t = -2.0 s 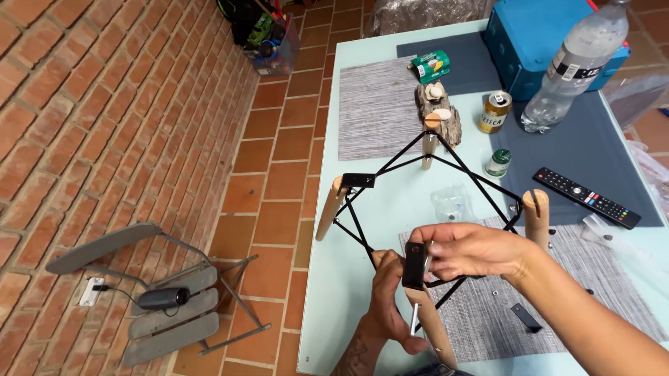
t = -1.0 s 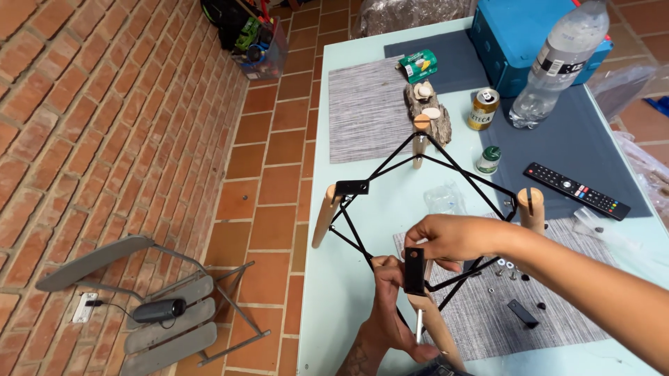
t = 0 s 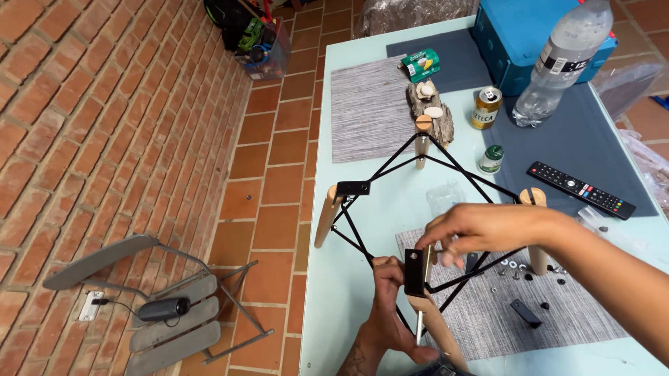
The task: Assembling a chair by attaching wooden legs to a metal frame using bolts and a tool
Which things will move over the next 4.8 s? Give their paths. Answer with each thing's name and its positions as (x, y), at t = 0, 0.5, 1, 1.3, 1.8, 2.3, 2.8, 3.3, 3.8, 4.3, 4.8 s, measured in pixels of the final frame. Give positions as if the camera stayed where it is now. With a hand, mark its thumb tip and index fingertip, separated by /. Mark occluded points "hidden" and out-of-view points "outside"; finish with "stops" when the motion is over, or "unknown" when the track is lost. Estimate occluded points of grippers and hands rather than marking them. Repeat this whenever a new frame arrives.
metal socket wrench with crossbar: (429, 263) (428, 268) (430, 255) (428, 270) (427, 268) (435, 277) (431, 270) (428, 272) (432, 273) (427, 252) (430, 271)
left hand: (433, 353)/(404, 282) (434, 358)/(401, 287) (436, 354)/(404, 287) (433, 352)/(399, 290) (432, 353)/(399, 290) (441, 355)/(404, 293) (435, 360)/(402, 295) (442, 356)/(414, 288) (449, 356)/(415, 293) (444, 351)/(409, 290) (441, 351)/(410, 288)
right hand: (440, 252)/(416, 253) (404, 254)/(427, 277) (419, 238)/(419, 254) (428, 256)/(421, 260) (422, 270)/(409, 261) (428, 261)/(427, 276) (442, 264)/(419, 265) (424, 253)/(425, 269) (416, 256)/(419, 272) (433, 242)/(416, 254) (429, 257)/(407, 260)

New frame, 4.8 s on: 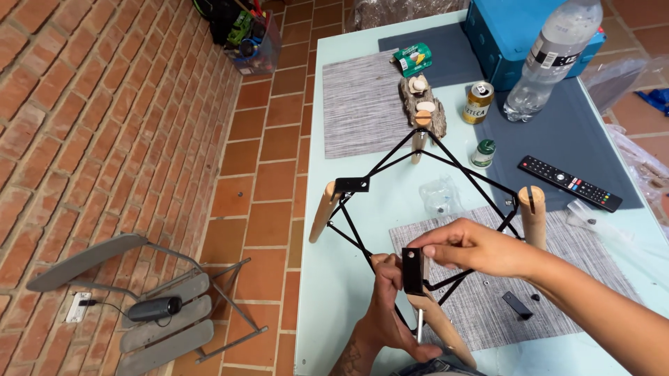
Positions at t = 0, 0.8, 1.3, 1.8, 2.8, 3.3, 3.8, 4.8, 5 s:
chair base with wooden legs and black metal frame: (423, 225) (418, 228) (416, 228) (417, 226) (438, 202) (446, 196) (448, 190) (460, 192) (458, 192)
silver hex key: (420, 325) (411, 328) (409, 327) (413, 324) (434, 289) (440, 276) (414, 260) (422, 261) (419, 260)
metal socket wrench with crossbar: (426, 265) (418, 269) (418, 271) (421, 262) (445, 229) (444, 221) (442, 213) (454, 216) (449, 215)
left hand: (439, 346)/(407, 282) (427, 352)/(398, 285) (426, 354)/(400, 286) (430, 348)/(403, 281) (459, 312)/(446, 254) (466, 297)/(458, 246) (424, 280)/(430, 235) (437, 281)/(437, 237) (432, 279)/(433, 236)
right hand: (425, 251)/(404, 255) (439, 284)/(432, 274) (435, 254)/(432, 256) (410, 245)/(428, 253) (449, 332)/(445, 297) (423, 334)/(420, 312) (399, 334)/(409, 299) (397, 327)/(416, 275) (398, 324)/(411, 278)

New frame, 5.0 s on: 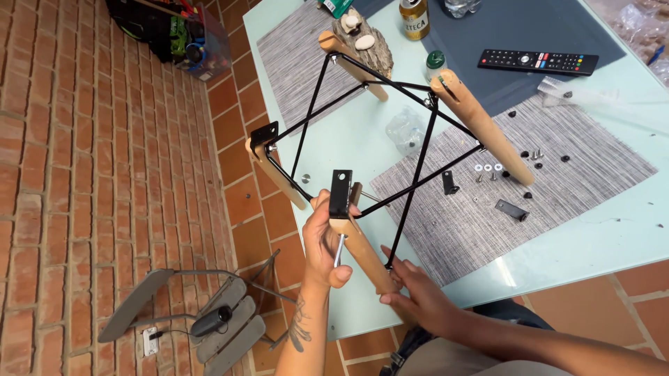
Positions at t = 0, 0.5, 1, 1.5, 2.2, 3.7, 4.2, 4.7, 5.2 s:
chair base with wooden legs and black metal frame: (380, 153) (374, 157) (373, 159) (371, 155) (389, 146) (373, 170) (356, 169) stops
silver hex key: (339, 251) (330, 255) (326, 255) (329, 253) (392, 221) (380, 284) (367, 273) stops
metal socket wrench with crossbar: (355, 193) (347, 197) (344, 197) (343, 196) hidden (392, 207) (385, 202) (377, 197) (351, 200)
left hand: (345, 272)/(357, 216) (336, 274)/(348, 219) (331, 274)/(344, 218) (335, 272)/(347, 216) (409, 237)/(401, 185) (390, 308)/(361, 243) (381, 290)/(349, 238) (380, 287)/(349, 244) (387, 281)/(352, 246)
right hand: (380, 296)/(383, 246) (382, 298)/(384, 276) (382, 302)/(380, 274) (386, 299)/(388, 271) (411, 287)/(413, 255) (385, 213)/(374, 205) (374, 199)/(389, 213) (376, 209)/(355, 199) (356, 194)/(378, 204)

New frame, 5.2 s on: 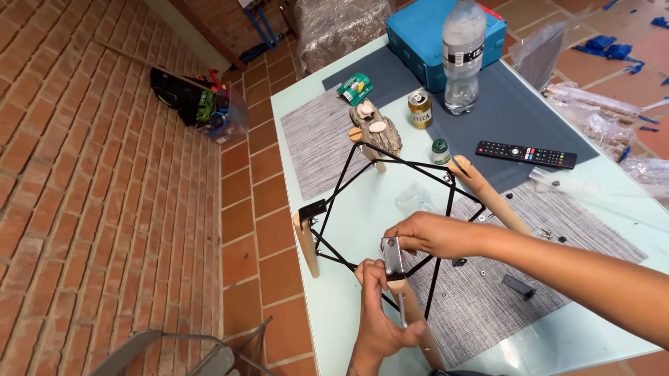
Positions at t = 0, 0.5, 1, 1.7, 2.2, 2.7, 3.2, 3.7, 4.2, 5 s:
metal socket wrench with crossbar: (385, 249) (396, 230) (391, 232) (379, 250) (382, 235) (380, 250) (382, 252) (380, 251) (381, 257) (380, 250)
left hand: (425, 321)/(387, 290) (424, 314)/(411, 331) (409, 319)/(427, 324) (406, 330)/(409, 351) (401, 313)/(378, 336) (383, 313)/(387, 308) (418, 321)/(388, 333) (411, 311)/(405, 323) (397, 324)/(383, 331) (417, 317)/(442, 319)
right hand: (390, 244)/(408, 254) (389, 241)/(407, 259) (394, 243)/(408, 256) (373, 261)/(410, 256) (382, 244)/(408, 249) (375, 260)/(414, 250) (373, 262)/(414, 256) (374, 262)/(413, 247) (378, 266)/(411, 255) (374, 262)/(409, 247)

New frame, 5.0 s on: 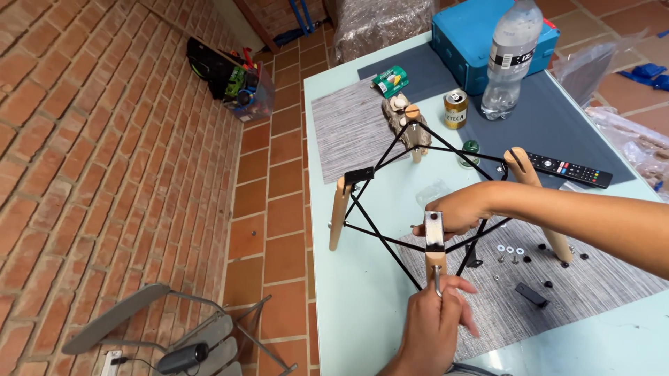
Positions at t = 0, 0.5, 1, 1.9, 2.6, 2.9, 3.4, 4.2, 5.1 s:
silver hex key: (437, 281) (435, 285) (433, 289) (441, 282) (434, 277) (431, 274) (429, 278) (432, 272) (407, 265)
metal socket wrench with crossbar: (416, 227) (413, 234) (412, 233) (415, 232) (406, 233) (408, 234) (402, 224) (401, 223) (412, 211)
left hand: (452, 289)/(475, 295) (449, 368)/(399, 321) (430, 308)/(463, 299) (450, 291)/(450, 306) (443, 367)/(424, 307) (413, 309)/(421, 308) (448, 288)/(435, 305) (427, 257)/(437, 295) (412, 270)/(417, 235)
right hand: (408, 237)/(445, 226) (410, 244)/(444, 238) (407, 245)/(441, 238) (415, 244)/(443, 242) (431, 244)/(440, 236) (423, 246)/(435, 242) (400, 233)/(433, 226) (400, 232)/(435, 224) (404, 218)/(439, 231)

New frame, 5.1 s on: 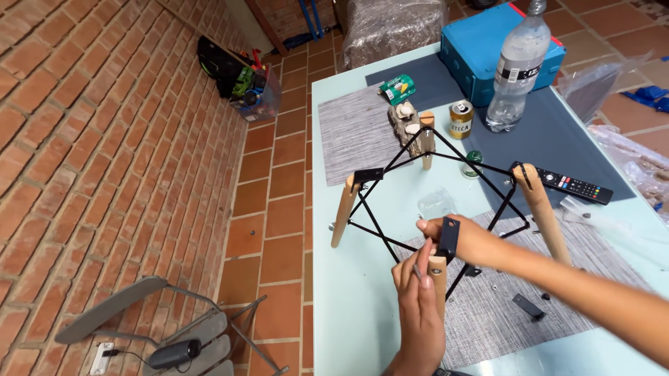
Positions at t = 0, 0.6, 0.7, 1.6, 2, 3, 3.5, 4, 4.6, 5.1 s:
silver hex key: (417, 272) (446, 237) (443, 238) (414, 241) (420, 239) (433, 266) (438, 277) (423, 321) (406, 372) hidden
metal socket wrench with crossbar: (422, 218) hidden hidden (422, 228) (424, 228) (420, 239) stops
left hand: (423, 276)/(428, 242) (451, 243)/(471, 217) (457, 254)/(476, 245) (418, 242)/(452, 250) (429, 239)/(455, 249) (405, 287)/(414, 292) (441, 285)/(433, 293) (432, 281)/(429, 291) (426, 363)/(425, 368) outside/(405, 364)
right hand: (414, 225)/(448, 240) (429, 244)/(438, 256) (441, 246)/(447, 257) (439, 240)/(448, 254) (441, 237)/(448, 245) (424, 237)/(451, 247) (425, 240)/(453, 246) (427, 241)/(451, 244) (421, 238)/(452, 246) (419, 239)/(445, 248)

